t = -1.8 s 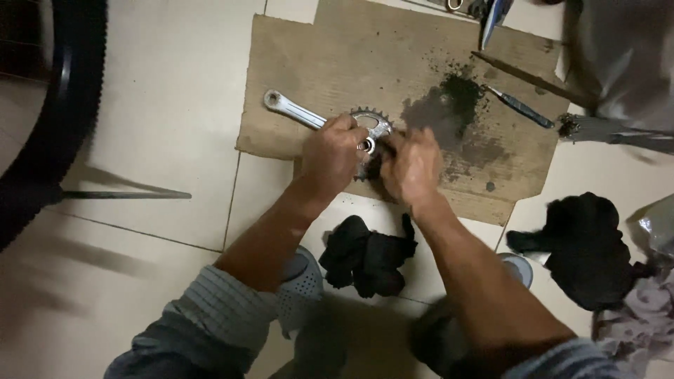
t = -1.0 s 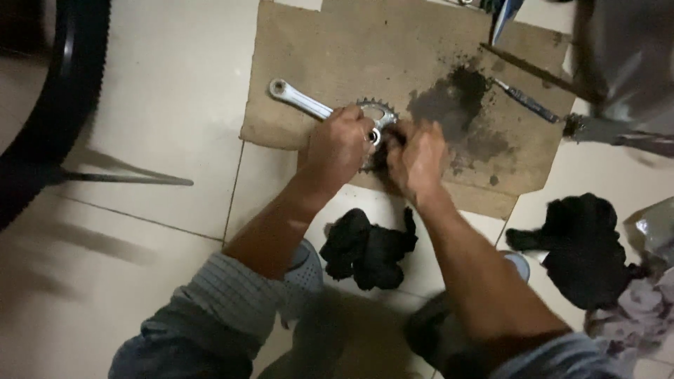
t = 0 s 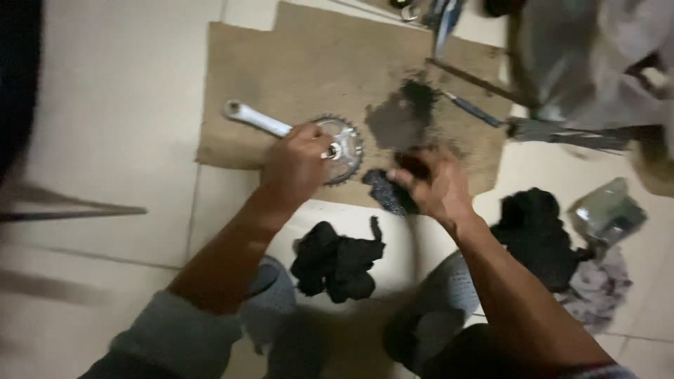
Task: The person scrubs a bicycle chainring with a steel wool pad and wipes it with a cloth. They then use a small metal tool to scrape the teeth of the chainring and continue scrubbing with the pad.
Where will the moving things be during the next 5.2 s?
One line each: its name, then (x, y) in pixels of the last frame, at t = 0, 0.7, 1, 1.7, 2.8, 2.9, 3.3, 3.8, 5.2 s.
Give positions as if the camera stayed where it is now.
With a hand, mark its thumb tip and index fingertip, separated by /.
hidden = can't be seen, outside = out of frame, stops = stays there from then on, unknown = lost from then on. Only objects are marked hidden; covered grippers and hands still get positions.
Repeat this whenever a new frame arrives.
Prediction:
small dark-handled metal scraping tool: (473, 109) (467, 104) (379, 161) (365, 152) (367, 155) (366, 153) (367, 160) (364, 164) (364, 165)
right hand: (397, 172)/(409, 157) (466, 128)/(471, 107) (392, 167)/(394, 163) (371, 173)/(376, 170) (372, 171)/(378, 168) (374, 172)/(378, 167) (369, 173)/(369, 171) (366, 179)/(365, 177) (355, 167)/(361, 170)

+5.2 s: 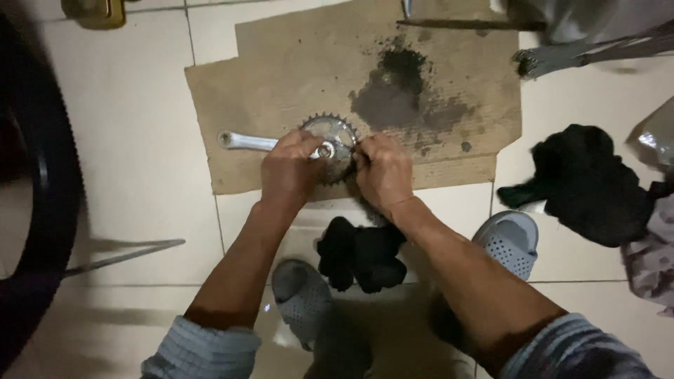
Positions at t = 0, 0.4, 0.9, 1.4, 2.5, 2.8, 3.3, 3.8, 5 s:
small dark-handled metal scraping tool: (357, 155) (360, 149) (351, 149) (364, 156) (363, 161) (359, 159) (355, 158) (361, 158) (365, 167)

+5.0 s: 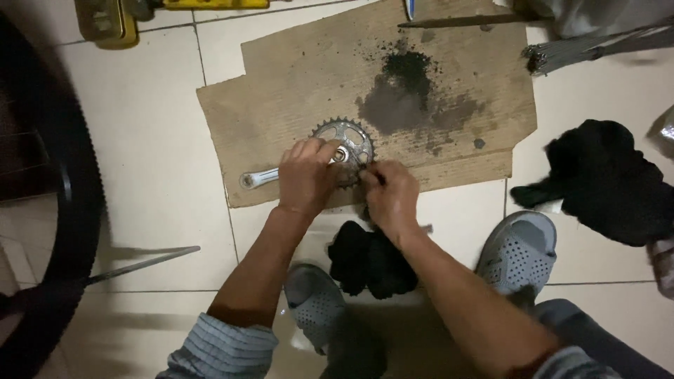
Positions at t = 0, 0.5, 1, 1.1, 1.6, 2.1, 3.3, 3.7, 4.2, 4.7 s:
steel wool pad: (424, 228) (424, 228) (424, 228) (424, 228) (424, 228) (361, 178) (342, 158) (350, 158) (391, 195) (402, 213)
small dark-handled metal scraping tool: (373, 173) (372, 171) (366, 160) (371, 164) (434, 147) (430, 152) (430, 152) (430, 152) (430, 152) (432, 140)
right hand: (363, 172)/(367, 173) (361, 170)/(366, 172) (360, 162)/(367, 164) (364, 165)/(372, 166) (422, 159)/(437, 142) (375, 181)/(397, 162) (366, 148)/(369, 141) (367, 154)/(372, 150) (394, 181)/(401, 168) (437, 143)/(445, 137)

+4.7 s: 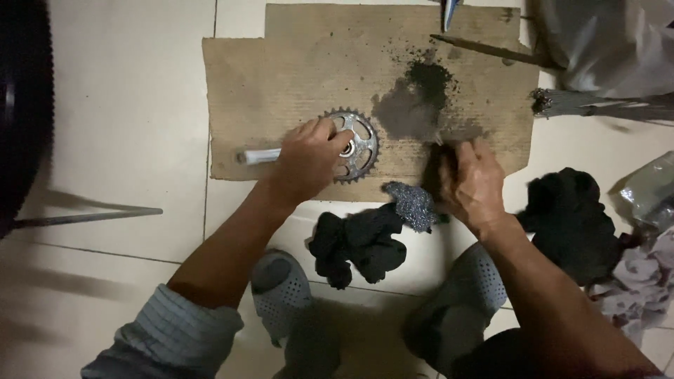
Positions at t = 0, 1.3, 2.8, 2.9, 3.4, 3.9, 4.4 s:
silver crank arm with chainring: (326, 149) (335, 139) stops
small dark-handled metal scraping tool: (447, 154) (379, 157) (383, 140) (376, 140) (380, 134) (379, 156) (382, 152)
right hand: (440, 159)/(450, 155) (369, 160)/(371, 158) (370, 144)/(373, 147) (370, 142)/(375, 146) (373, 141)/(380, 145) (378, 162)/(376, 159) (374, 161)/(375, 159)

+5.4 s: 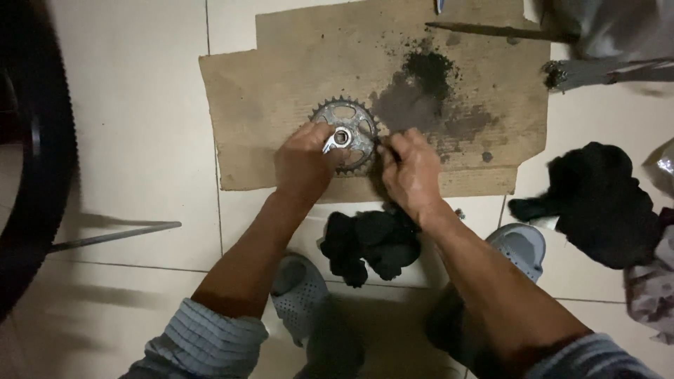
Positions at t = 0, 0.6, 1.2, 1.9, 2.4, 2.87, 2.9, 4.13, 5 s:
silver crank arm with chainring: (337, 140) (338, 139) (337, 139) (338, 140) (335, 148) (332, 147) (331, 145) (333, 149) (319, 157)
steel wool pad: (403, 216) (403, 216) (403, 216) (403, 216) (420, 198) (359, 143) (360, 144) (362, 162) (476, 222)
small dark-handled metal scraping tool: (388, 149) (384, 149) (374, 143) (418, 150) stops
left hand: (340, 154)/(333, 139) (341, 153)/(333, 137) (340, 152)/(332, 140) (338, 152)/(334, 136) (335, 159)/(339, 135) (337, 158)/(333, 140) (336, 158)/(333, 139) (335, 155)/(337, 139) (363, 268)/(406, 205)
right hand: (382, 154)/(384, 154) (382, 148)/(385, 151) (380, 146)/(381, 146) (410, 180)/(428, 154) (412, 187)/(414, 171) (355, 152)/(366, 120) (358, 155)/(366, 123) (371, 158)/(360, 133) (486, 213)/(486, 174)

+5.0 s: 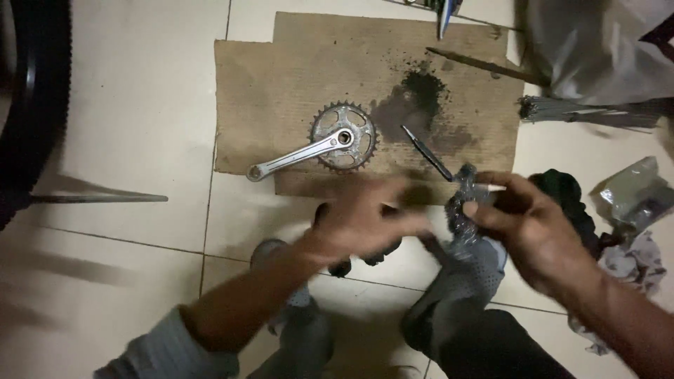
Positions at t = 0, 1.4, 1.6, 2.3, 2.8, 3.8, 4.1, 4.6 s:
steel wool pad: (464, 206) (405, 174) (406, 176) (394, 185) (399, 192) (381, 139) (364, 138) (355, 146)
left hand: (361, 242)/(403, 192) (402, 180)/(393, 166) (412, 178)/(396, 160) (407, 160)/(399, 159) (405, 163)/(406, 165) (347, 150)/(337, 131) stops
right hand: (467, 209)/(469, 179) (417, 161)/(421, 132) (424, 154)/(422, 139) (406, 169)/(414, 156) (413, 164)/(414, 158) (369, 132)/(389, 124) (365, 132)/(363, 116) (365, 141)/(364, 135)

